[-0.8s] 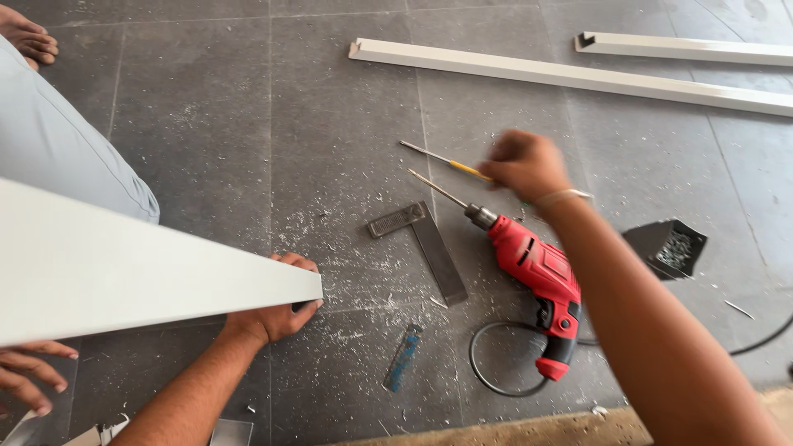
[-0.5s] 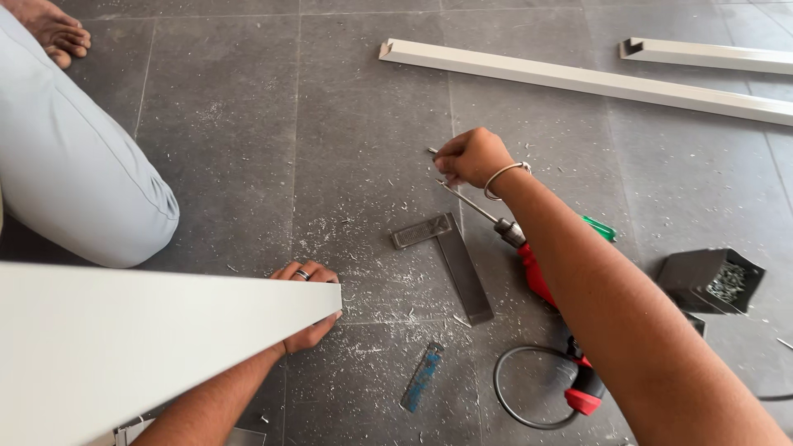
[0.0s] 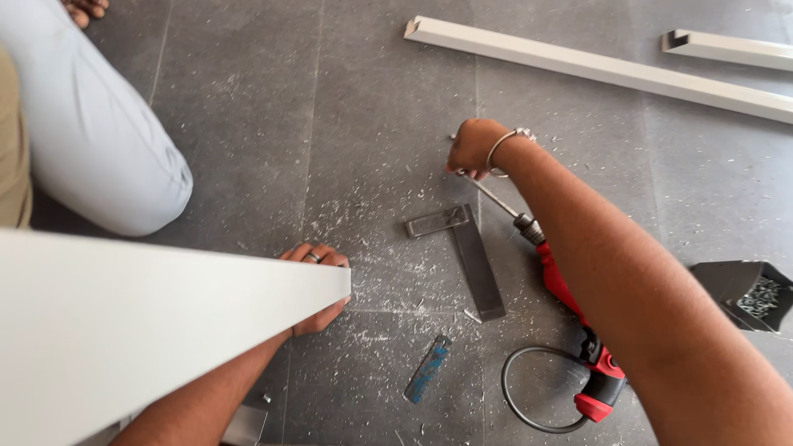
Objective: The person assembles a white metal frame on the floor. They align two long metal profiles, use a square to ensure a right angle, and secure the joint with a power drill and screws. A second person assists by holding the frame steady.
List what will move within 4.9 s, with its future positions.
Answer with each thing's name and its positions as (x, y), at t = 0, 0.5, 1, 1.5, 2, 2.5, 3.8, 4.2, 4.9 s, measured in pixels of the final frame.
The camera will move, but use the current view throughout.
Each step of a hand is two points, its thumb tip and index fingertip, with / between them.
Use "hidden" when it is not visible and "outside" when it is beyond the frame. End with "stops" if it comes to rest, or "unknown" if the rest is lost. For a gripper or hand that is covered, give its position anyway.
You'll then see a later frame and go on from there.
long white metal profile: (174, 310) (185, 284) (166, 202) (152, 245) (165, 360) (167, 274) (149, 293) (160, 275) (142, 241)
red corded power drill: (561, 282) (561, 282) (582, 276) (662, 223) (586, 275) (569, 273) (544, 316) (543, 311) (521, 315)
small metal screw: (460, 172) (454, 164) (454, 164) (433, 144) (411, 123) (384, 155) (371, 235) (370, 235) hidden
left hand: (340, 295)/(338, 269) (341, 298)/(337, 280) (345, 294)/(338, 272) (340, 298)/(340, 280) (353, 308)/(343, 289) (344, 299)/(342, 273) (345, 297)/(331, 288) (345, 299)/(338, 286) (347, 296)/(341, 283)
right hand: (446, 167)/(451, 169) (512, 180)/(524, 164) (636, 266)/(609, 284) (720, 274)/(640, 240) (623, 302)/(574, 271) (605, 290)/(559, 271) (580, 321)/(549, 315) (570, 311)/(569, 318) (422, 260)/(422, 232)

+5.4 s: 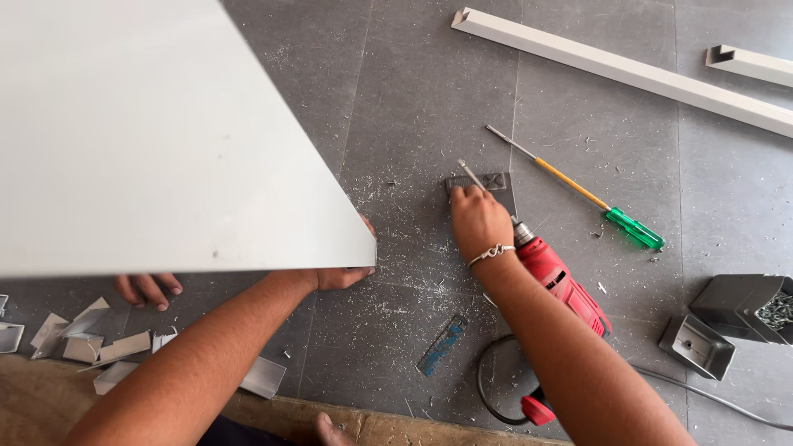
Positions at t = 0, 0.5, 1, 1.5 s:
long white metal profile: (198, 167) (200, 178) (205, 164) (216, 156)
right hand: (461, 211)/(460, 202) (459, 205)/(449, 187) (451, 223)/(442, 216) (438, 232)/(438, 223)

